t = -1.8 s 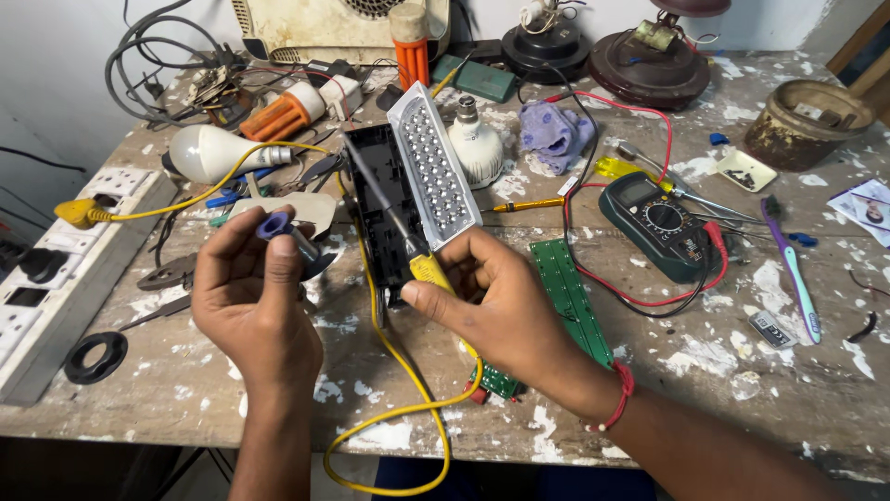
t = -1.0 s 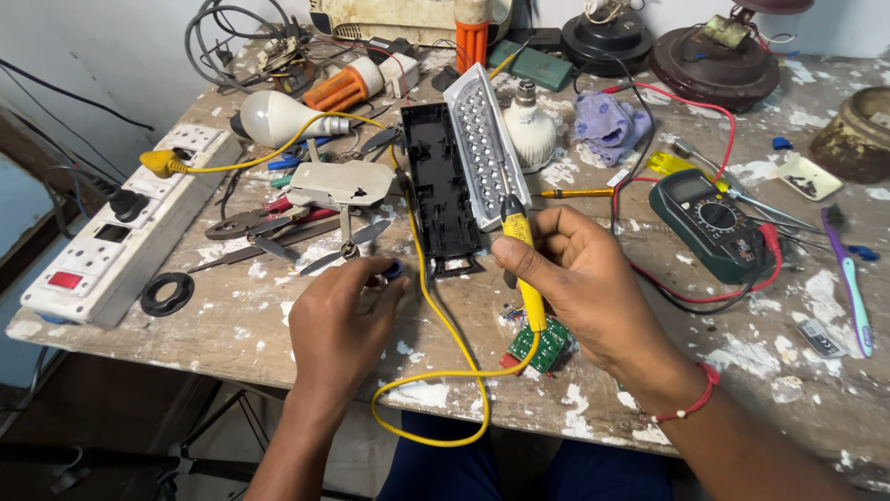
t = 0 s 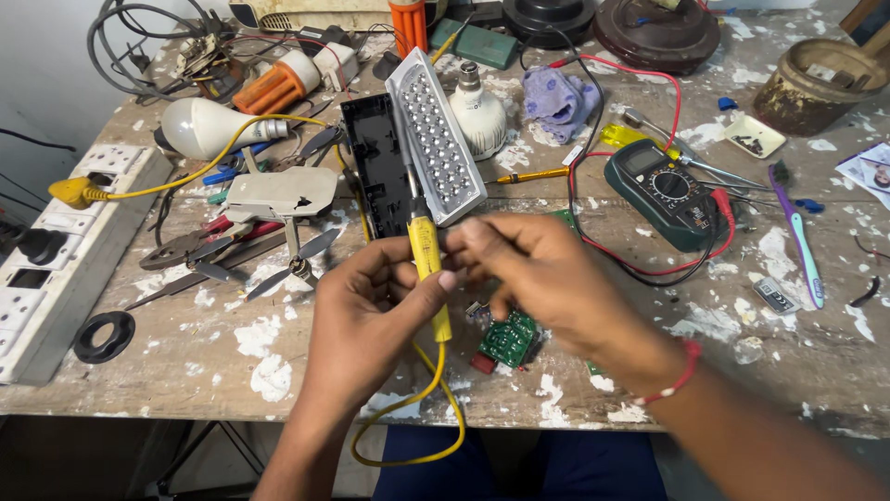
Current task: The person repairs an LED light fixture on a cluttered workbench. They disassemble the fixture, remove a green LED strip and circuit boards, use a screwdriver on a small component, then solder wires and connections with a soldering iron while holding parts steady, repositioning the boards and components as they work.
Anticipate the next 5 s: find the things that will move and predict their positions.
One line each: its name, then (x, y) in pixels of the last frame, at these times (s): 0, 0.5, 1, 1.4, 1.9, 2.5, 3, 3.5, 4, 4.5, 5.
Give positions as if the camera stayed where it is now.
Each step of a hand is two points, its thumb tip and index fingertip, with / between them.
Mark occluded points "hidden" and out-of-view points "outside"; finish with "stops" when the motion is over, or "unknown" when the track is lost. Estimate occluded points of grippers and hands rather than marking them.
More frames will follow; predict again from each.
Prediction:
yellow soldering iron: (424, 248) (426, 245) (402, 234) (446, 220) (506, 174) (605, 147) (571, 197) (505, 204) (476, 219) (618, 154) (628, 125)
small black battery block: hidden (484, 260) (484, 260) (484, 260) (478, 255) (472, 250) (469, 242) (472, 242) stops
left hand: (447, 281)/(440, 253) (444, 278)/(429, 252) (420, 263)/(402, 237) (456, 266)/(439, 230) (429, 230)/(426, 227) (480, 272)/(453, 237) (470, 257)/(453, 220) (489, 254)/(480, 252) (500, 267)/(471, 275) (555, 400)/(544, 403) (557, 348)/(542, 300)
right hand: (472, 239)/(450, 247) (549, 251)/(532, 223) (493, 184)/(493, 178) (469, 210)/(462, 225) (530, 146)/(493, 177) (626, 116)/(590, 155) (577, 181)/(557, 201) (527, 197)/(520, 202) (505, 258)/(480, 204) (601, 166)/(610, 127) (640, 131)/(620, 109)

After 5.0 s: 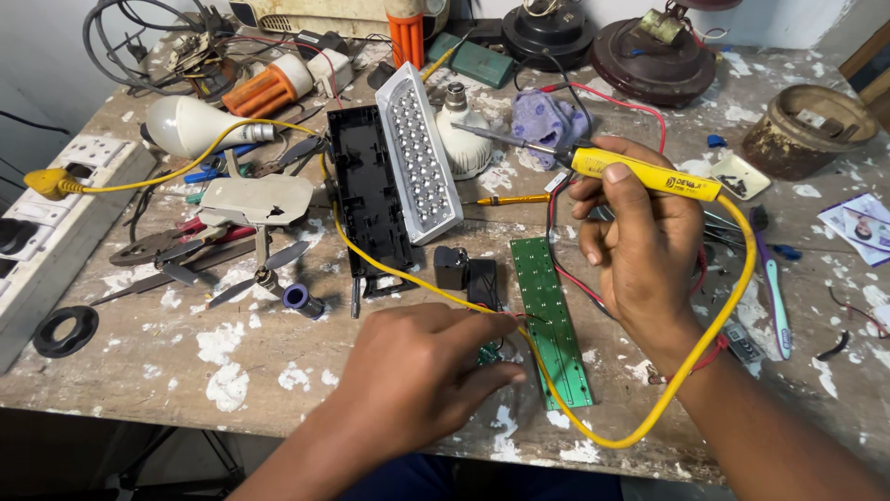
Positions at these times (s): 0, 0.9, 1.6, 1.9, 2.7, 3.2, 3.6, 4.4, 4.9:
yellow soldering iron: (606, 164) (573, 185) (605, 169) (634, 183) (626, 212) (622, 221) stops
left hand: (516, 382)/(507, 332) (538, 414)/(522, 391) (370, 256)/(369, 245) (441, 279)/(422, 253) (446, 280)/(434, 248) stops
right hand: (617, 172)/(601, 147) (596, 198)/(565, 170) (623, 176)/(597, 154) (654, 176)/(626, 170) (647, 203)/(619, 206) (642, 216)/(619, 214) (649, 219)/(625, 215) stops

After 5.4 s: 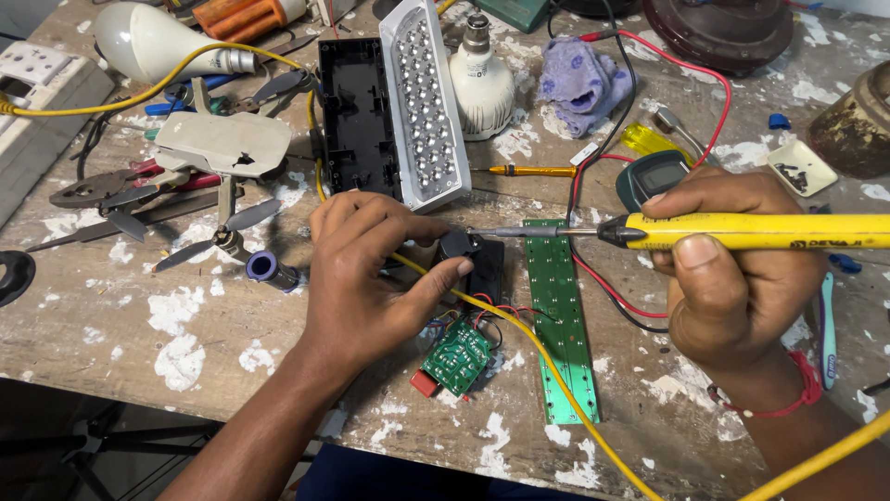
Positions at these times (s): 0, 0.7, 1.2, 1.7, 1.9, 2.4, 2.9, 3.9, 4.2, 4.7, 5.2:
yellow soldering iron: (674, 231) (672, 247) (672, 258) (677, 268) (677, 273) (696, 266) (686, 269) (666, 297) (659, 309) (675, 284) (674, 263)
left hand: (463, 268)/(436, 238) (473, 278)/(441, 242) (476, 281)/(441, 244) (478, 281)/(443, 247) (477, 282)/(442, 248) (476, 278)/(439, 249) (477, 280)/(441, 249) (481, 279)/(442, 249) (482, 279)/(443, 249) (481, 279)/(442, 249) (475, 274)/(442, 246)
right hand: (698, 234)/(670, 209) (687, 256)/(676, 224) (681, 272)/(671, 233) (682, 280)/(678, 236) (687, 289)/(681, 241) (715, 276)/(706, 236) (699, 280)/(695, 236) (658, 306)/(654, 263) (646, 314)/(648, 273) (677, 293)/(675, 243) (681, 273)/(671, 237)

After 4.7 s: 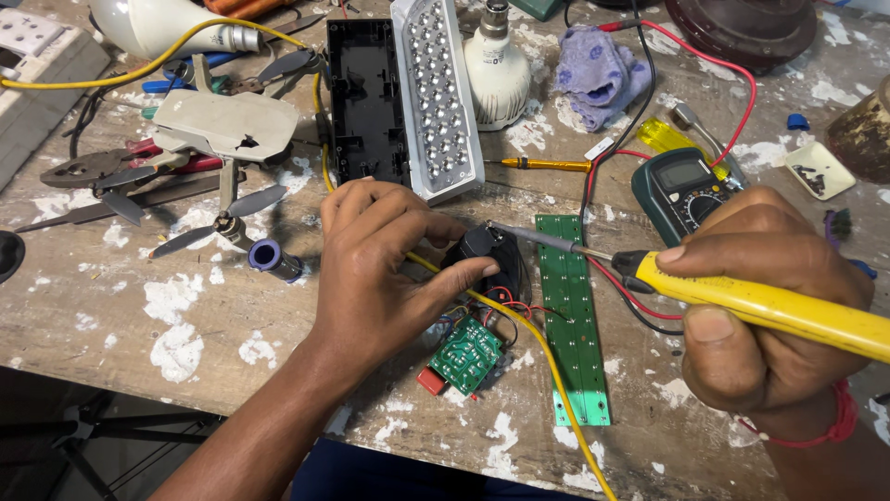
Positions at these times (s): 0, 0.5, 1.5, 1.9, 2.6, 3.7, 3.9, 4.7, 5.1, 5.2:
yellow soldering iron: (698, 285) (695, 264) (703, 233) (706, 222) (700, 213) (711, 206) (701, 207) (704, 203) (705, 195) (704, 195)
left hand: (490, 273)/(451, 241) (484, 268)/(451, 238) (470, 258)/(450, 221) (464, 257)/(448, 217) (461, 255)/(447, 215) (460, 257)/(453, 213) (460, 257)/(453, 213) (458, 258)/(459, 216) (458, 259)/(467, 219) (459, 258)/(470, 220)
right hand: (701, 296)/(698, 243) (703, 274)/(692, 236) (740, 239)/(709, 212) (745, 224)/(705, 209) (741, 211)/(705, 198) (763, 202)/(722, 191) (749, 202)/(710, 197) (757, 194)/(715, 197) (758, 188)/(714, 190) (756, 188)/(712, 187)

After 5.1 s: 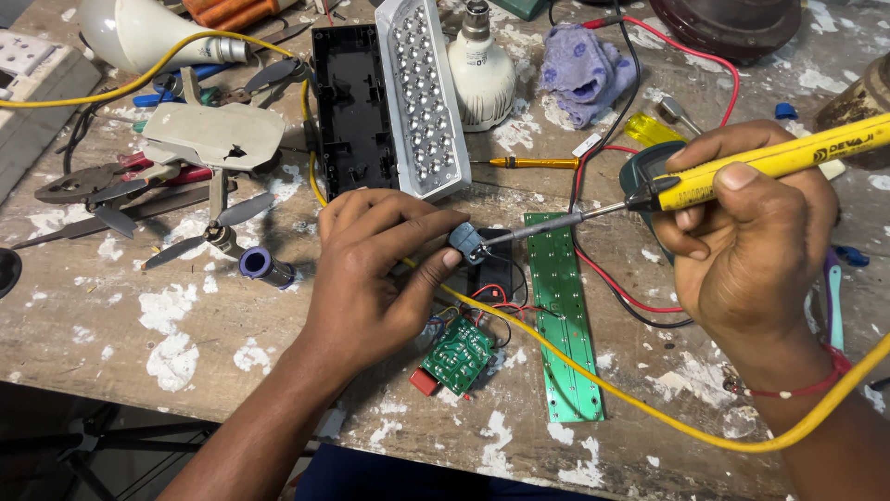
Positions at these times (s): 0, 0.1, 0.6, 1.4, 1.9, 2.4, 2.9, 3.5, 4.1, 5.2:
yellow soldering iron: (691, 186) (691, 186) (701, 179) (705, 178) (686, 180) (685, 180) (701, 162) (696, 168) (674, 178) (687, 165)
small black battery block: (469, 244) (470, 244) (475, 249) (480, 261) (480, 269) (482, 270) (483, 275) (481, 271) (473, 266) (440, 229)
left hand: (449, 260)/(457, 220) (450, 259)/(459, 221) (450, 260)/(465, 224) (452, 268)/(473, 236) (456, 273)/(478, 244) (456, 272)/(479, 245) (460, 274)/(482, 251) (455, 270)/(478, 245) (447, 269)/(468, 239) (416, 230)/(417, 199)
right hand: (743, 178)/(700, 181) (741, 178)/(698, 179) (757, 168)/(710, 171) (763, 162)/(706, 174) (735, 166)/(686, 175) (738, 164)/(681, 171) (752, 150)/(692, 159) (747, 158)/(691, 159) (724, 165)/(679, 161) (719, 154)/(690, 157)

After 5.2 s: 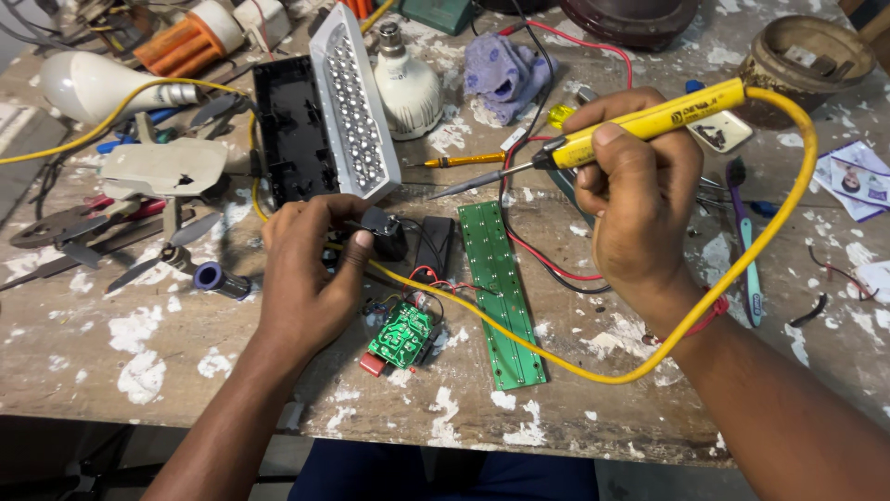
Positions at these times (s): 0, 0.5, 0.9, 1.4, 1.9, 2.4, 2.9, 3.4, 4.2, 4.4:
yellow soldering iron: (587, 145) (582, 144) (561, 156) (552, 155) (577, 127) (434, 132) (448, 109) (489, 108) (569, 102) (562, 105)
purple solder wire spool: (221, 281) (221, 281) (221, 281) (221, 281) (221, 281) (221, 281) (222, 254) (292, 104) (346, 79) (339, 79)
left hand: (365, 237)/(362, 208) (370, 244)/(368, 209) (372, 248)/(361, 213) (367, 244)/(359, 206) (288, 240)/(275, 218) (239, 282)/(217, 234) (245, 273)/(229, 231) (295, 100)/(287, 75) (359, 96)/(371, 73) (354, 94)/(361, 75)
right hand: (611, 131)/(589, 137) (602, 133)/(581, 136) (569, 147)/(555, 148) (548, 153)/(542, 148) (573, 129)/(578, 114) (430, 139)/(434, 104) (442, 120)/(442, 91) (479, 116)/(483, 88) (588, 94)/(569, 90) (581, 98)/(564, 93)

